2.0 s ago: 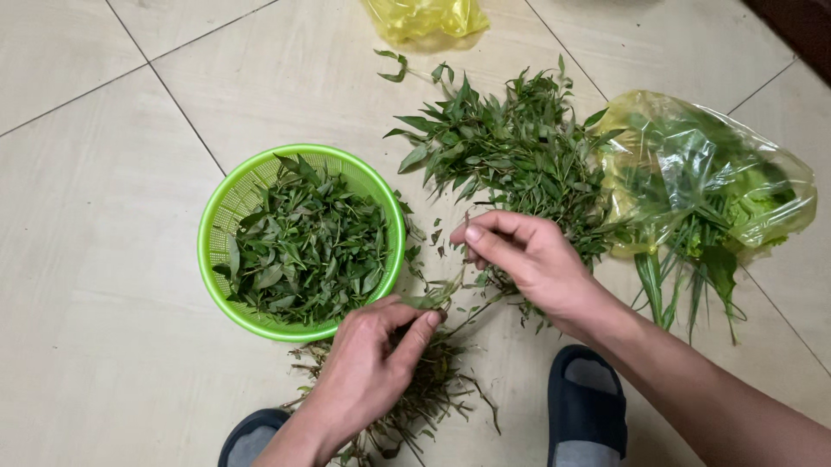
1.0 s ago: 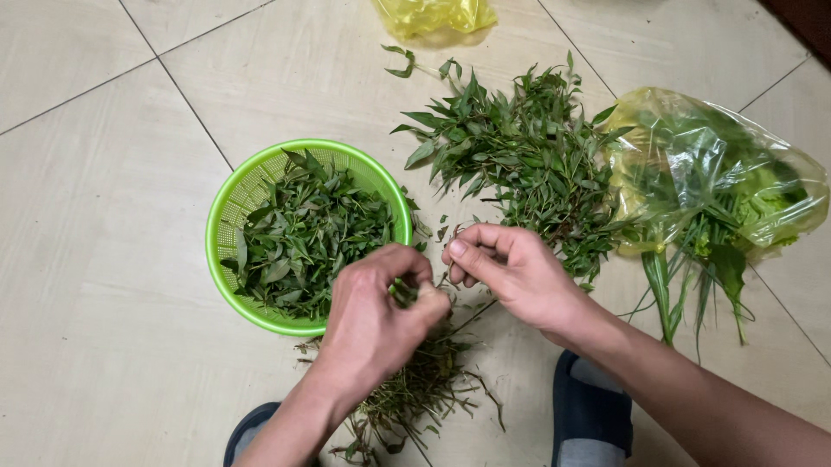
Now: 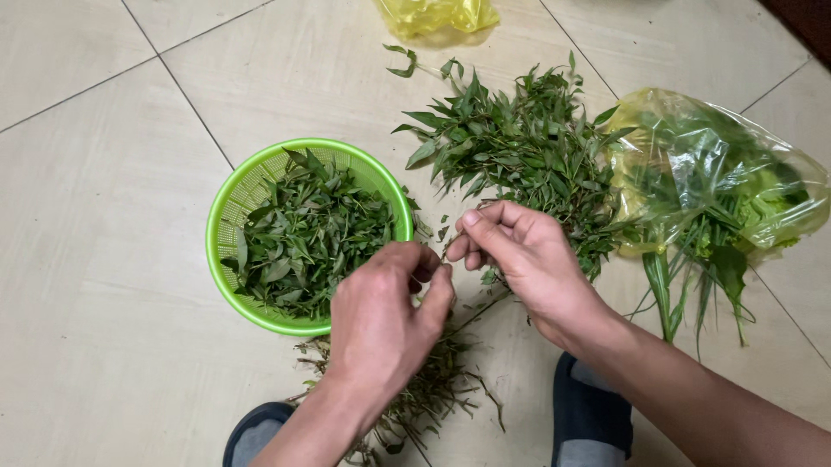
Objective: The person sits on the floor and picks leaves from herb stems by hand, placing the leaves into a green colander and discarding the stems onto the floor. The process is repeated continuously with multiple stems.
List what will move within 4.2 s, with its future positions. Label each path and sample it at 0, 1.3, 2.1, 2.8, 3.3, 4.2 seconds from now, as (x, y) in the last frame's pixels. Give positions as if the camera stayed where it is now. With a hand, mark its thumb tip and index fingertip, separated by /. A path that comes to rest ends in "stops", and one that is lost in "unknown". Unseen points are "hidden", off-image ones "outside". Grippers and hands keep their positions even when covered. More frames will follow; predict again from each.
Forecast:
long reddish herb stem: (448, 259) (448, 255) (462, 270) (453, 270) (442, 274) (455, 275)
left hand: (440, 272)/(439, 287) (441, 273)/(445, 281) (335, 226)/(342, 226) (428, 286)/(441, 294) (410, 276)/(421, 282) (441, 295)/(446, 308)
right hand: (465, 222)/(457, 230) (450, 235)/(450, 257) (479, 218)/(475, 236) (464, 235)/(461, 246) (458, 234)/(450, 249) (479, 215)/(480, 233)

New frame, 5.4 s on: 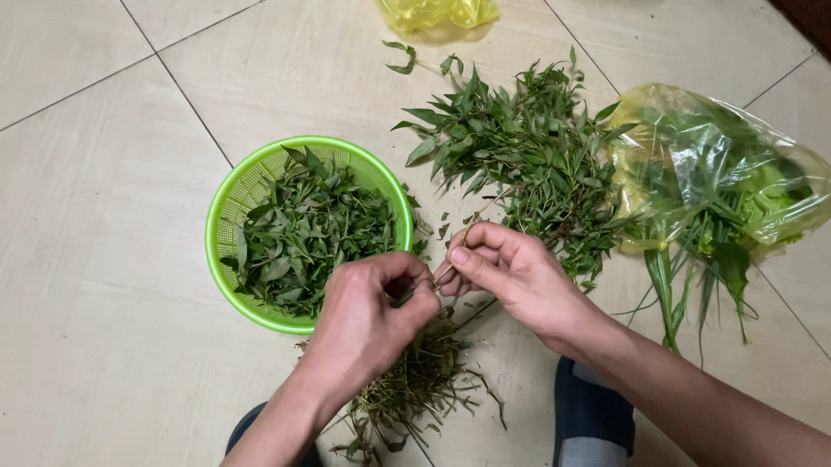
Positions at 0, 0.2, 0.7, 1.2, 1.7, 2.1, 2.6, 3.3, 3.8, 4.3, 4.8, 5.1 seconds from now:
long reddish herb stem: (443, 272) (452, 272) (462, 269) (455, 268) (439, 268) (450, 254) (445, 257) (446, 257) (446, 259) (444, 260) (442, 258) (436, 257)
left hand: (431, 297)/(433, 307) (406, 272)/(419, 288) (337, 240)/(345, 223) (435, 293)/(440, 312) (413, 283)/(421, 289) (329, 245)/(340, 233) (408, 267)/(417, 264) (334, 239)/(343, 235) (396, 269)/(410, 265) (414, 288)/(411, 292) (406, 280)/(411, 288) (384, 271)/(385, 279)
right hand: (451, 259)/(449, 264) (456, 254)/(451, 257) (471, 222)/(470, 233) (465, 233)/(461, 235) (442, 263)/(436, 266) (467, 233)/(461, 244) (457, 242)/(457, 247) (464, 238)/(460, 248) (462, 232)/(460, 247) (459, 233)/(453, 250) (458, 235)/(451, 252) (442, 248)/(436, 260)

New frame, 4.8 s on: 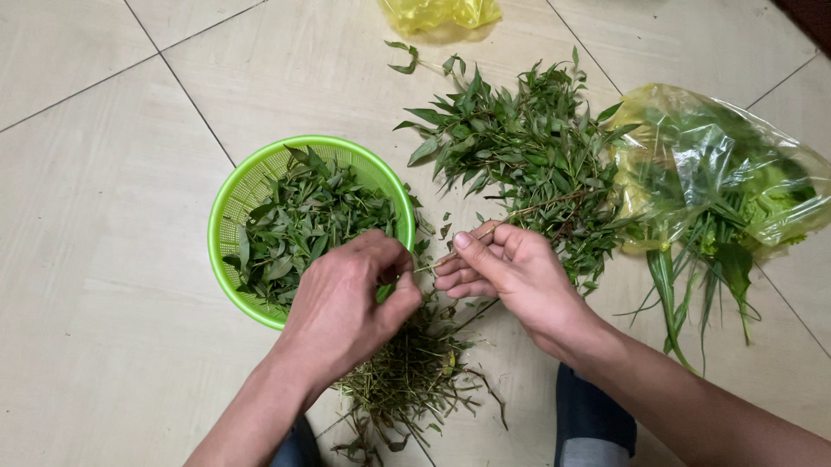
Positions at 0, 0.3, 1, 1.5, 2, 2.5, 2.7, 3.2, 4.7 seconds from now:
long reddish herb stem: (444, 258) (438, 257) (442, 304) hidden hidden hidden hidden hidden hidden
thin green herb stem: hidden hidden hidden hidden hidden hidden hidden (546, 262) (427, 256)
left hand: (408, 279)/(413, 287) (386, 270)/(388, 278) (264, 214)/(272, 201) (319, 337)/(328, 310) (334, 358)/(342, 332) (365, 372)/(377, 355) (363, 374)/(377, 358) (368, 368)/(379, 353) (318, 246)/(322, 238)
right hand: (460, 235)/(453, 252) (444, 247)/(438, 260) (441, 306)/(438, 325) (442, 378)/(437, 384) (551, 251)/(545, 240) (542, 278)/(550, 288) (523, 270)/(517, 278) (537, 273)/(534, 270) (449, 276)/(437, 281)

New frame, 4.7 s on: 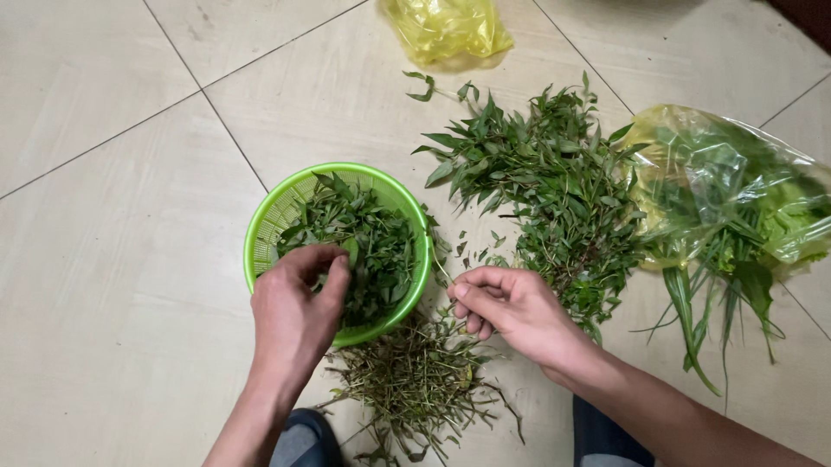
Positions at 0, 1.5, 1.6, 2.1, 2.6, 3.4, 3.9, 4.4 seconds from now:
thin green herb stem: (444, 272) (429, 298) (428, 299) (439, 309) (428, 310) hidden hidden hidden
small herb sprig: hidden hidden hidden hidden hidden hidden (578, 257) (463, 269)
left hand: (344, 264)/(347, 256) (405, 291)/(391, 289) (392, 286)/(383, 286) (379, 296)/(381, 272) (406, 305)/(401, 295) (334, 270)/(330, 237) (381, 285)/(379, 259) (445, 283)/(447, 261)
right hand: (465, 292)/(453, 296) (449, 316)/(441, 322) (448, 318)/(441, 323) (456, 312)/(447, 322) (446, 322)/(439, 338) (536, 311)/(529, 303) (580, 265)/(580, 261) (481, 283)/(481, 275)

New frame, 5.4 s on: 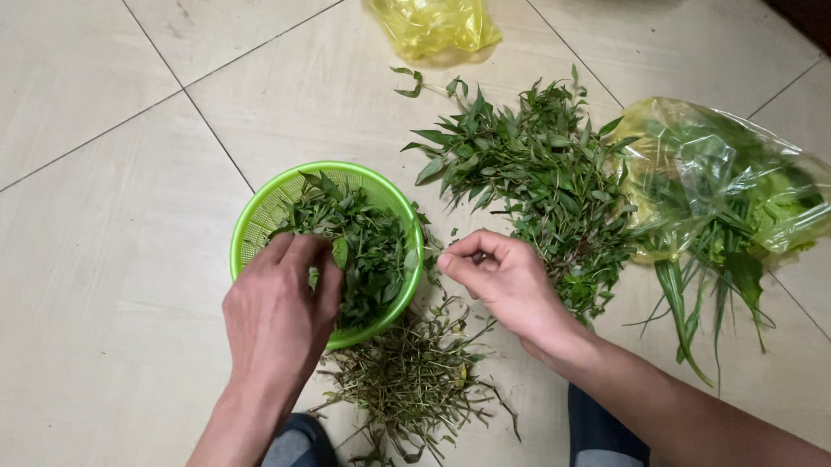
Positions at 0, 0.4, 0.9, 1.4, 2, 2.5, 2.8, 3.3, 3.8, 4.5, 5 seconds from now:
small herb sprig: (426, 254) (414, 257) (410, 279) (399, 335) hidden hidden hidden hidden hidden hidden hidden
large leafy herb sprig: hidden hidden hidden hidden hidden (585, 286) (597, 285) (597, 280) (623, 271) (531, 272) (495, 253)
left hand: (329, 257)/(327, 247) (380, 265)/(384, 250) (399, 274)/(383, 268) (317, 233)/(325, 217) (290, 260)/(300, 248) (303, 282)/(306, 268) (297, 283)/(298, 269) (297, 295)/(299, 281) (207, 357)/(212, 337) (503, 391)/(514, 346) (494, 239)/(498, 217)
right hand: (447, 266)/(444, 262) (436, 275)/(431, 269) (421, 284)/(419, 281) (406, 346)/(399, 341) (529, 312)/(536, 326) (567, 314)/(562, 314) (619, 287)/(612, 283) (626, 271)/(621, 270) (677, 262)/(665, 252) (595, 245)/(581, 228) (521, 175)/(497, 185)

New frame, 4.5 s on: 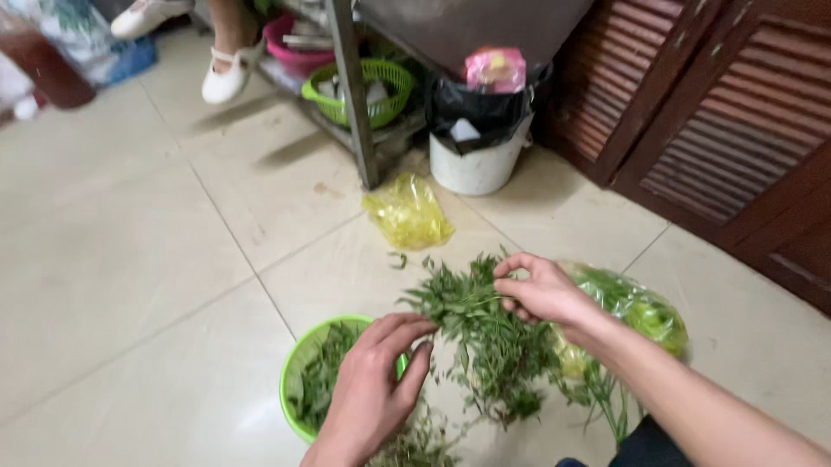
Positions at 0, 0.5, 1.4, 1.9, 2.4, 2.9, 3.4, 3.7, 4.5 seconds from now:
large leafy herb sprig: (465, 306) (435, 290) (426, 303) (416, 338) (442, 329) (451, 338) (467, 331) stops
left hand: (429, 346)/(437, 328) (432, 281)/(435, 270) (411, 288)/(419, 291) (413, 286)/(425, 292) (410, 277)/(412, 255) (405, 284)/(402, 290) (347, 271)/(349, 270) (342, 274)/(350, 271) (397, 263)/(396, 259)
right hand: (498, 287)/(492, 279) (445, 249)/(436, 255) (428, 265)/(411, 267) (421, 276)/(414, 273) (431, 267)/(430, 276) (423, 275)/(424, 287) (441, 270)/(436, 283) (435, 267)/(440, 276) (423, 260)/(426, 272)

